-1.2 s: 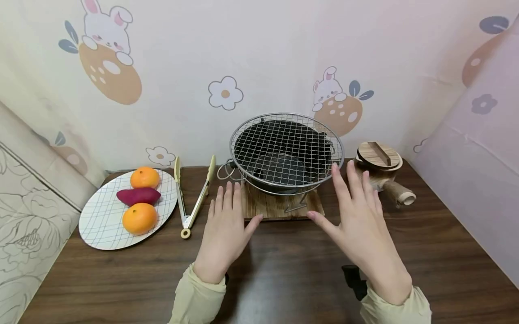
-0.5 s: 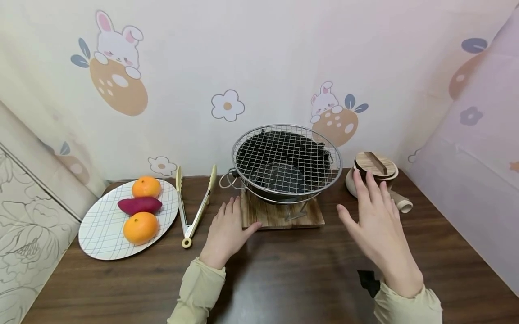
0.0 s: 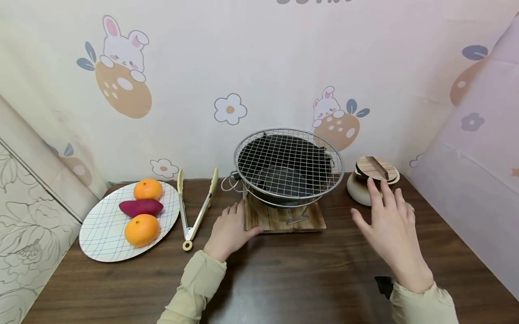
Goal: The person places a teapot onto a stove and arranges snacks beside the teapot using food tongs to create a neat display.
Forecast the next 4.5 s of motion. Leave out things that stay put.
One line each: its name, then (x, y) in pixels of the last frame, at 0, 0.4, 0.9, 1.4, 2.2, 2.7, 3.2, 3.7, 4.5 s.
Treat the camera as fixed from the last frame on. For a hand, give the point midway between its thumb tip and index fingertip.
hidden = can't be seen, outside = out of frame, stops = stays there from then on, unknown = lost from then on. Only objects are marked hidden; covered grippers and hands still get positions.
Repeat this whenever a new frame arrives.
ceramic teapot with wooden lid: (372, 182) (372, 182) (372, 182) (372, 182) (372, 182) (377, 176) (383, 158) (378, 142) (358, 118)
right hand: (371, 193) (381, 194) (396, 192) (401, 194) (400, 204) (404, 196) (416, 179) (410, 165) (395, 141)

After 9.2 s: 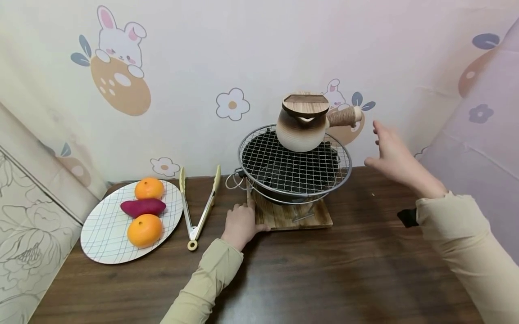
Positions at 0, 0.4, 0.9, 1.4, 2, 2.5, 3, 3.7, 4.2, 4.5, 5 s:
metal tongs with yellow tips: (198, 211) (198, 211) (198, 211) (198, 211) (198, 211) (198, 211) (198, 211) (200, 204) (199, 202) (195, 196) (171, 194)
left hand: (268, 215) (269, 215) (269, 215) (268, 213) (268, 213) (242, 199) (210, 198) (206, 198) (203, 196) (197, 191) (172, 198)
right hand: (380, 139) (365, 172) (340, 198) (324, 205) (321, 208) stops

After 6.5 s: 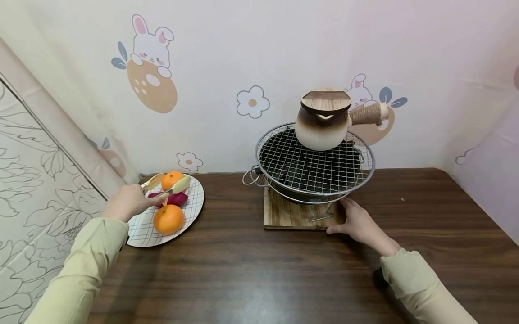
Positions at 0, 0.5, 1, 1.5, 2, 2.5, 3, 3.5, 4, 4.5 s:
metal tongs with yellow tips: (157, 192) (158, 191) (155, 183) (179, 170) (205, 157) (233, 149) (243, 146) (246, 145) stops
orange: (173, 181) (173, 181) (174, 167) (201, 148) (231, 133) (261, 130) (269, 130) (273, 130) stops
left hand: (162, 204) (160, 204) (161, 193) (182, 175) (208, 161) (236, 153) (246, 154) (250, 151) stops

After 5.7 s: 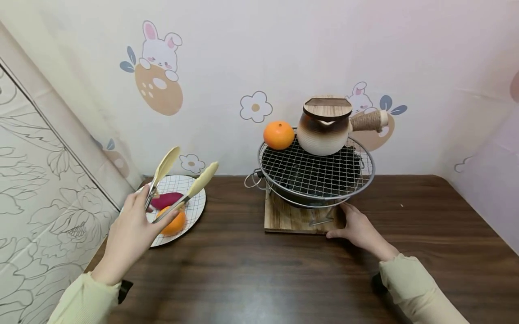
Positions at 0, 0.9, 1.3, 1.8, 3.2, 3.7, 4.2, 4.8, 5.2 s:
metal tongs with yellow tips: (170, 193) (144, 240) (146, 247) (148, 249) (174, 217) (215, 188) (234, 179) (240, 177) (242, 175)
orange: (172, 221) (172, 221) (172, 221) (168, 222) (202, 179) (249, 156) (269, 153) (274, 154) (276, 153)
left hand: (170, 197) (137, 250) (141, 257) (146, 258) (174, 222) (215, 193) (236, 185) (242, 180) (244, 179)

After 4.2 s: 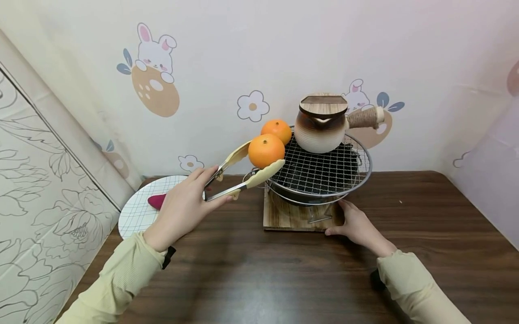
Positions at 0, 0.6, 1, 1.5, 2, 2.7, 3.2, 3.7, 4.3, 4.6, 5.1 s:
metal tongs with yellow tips: (231, 177) (237, 176) (239, 173) (239, 173) (209, 171) (162, 203) (147, 216) (146, 216) (149, 217) (152, 217) (156, 215)
purple sweet potato: (158, 202) (158, 202) (158, 202) (158, 202) (158, 202) (158, 202) (158, 202) (158, 202) (172, 198) (175, 198) (180, 193)
left hand: (233, 184) (239, 178) (242, 177) (239, 177) (208, 178) (164, 209) (146, 222) (146, 222) (149, 222) (153, 221) (157, 220)

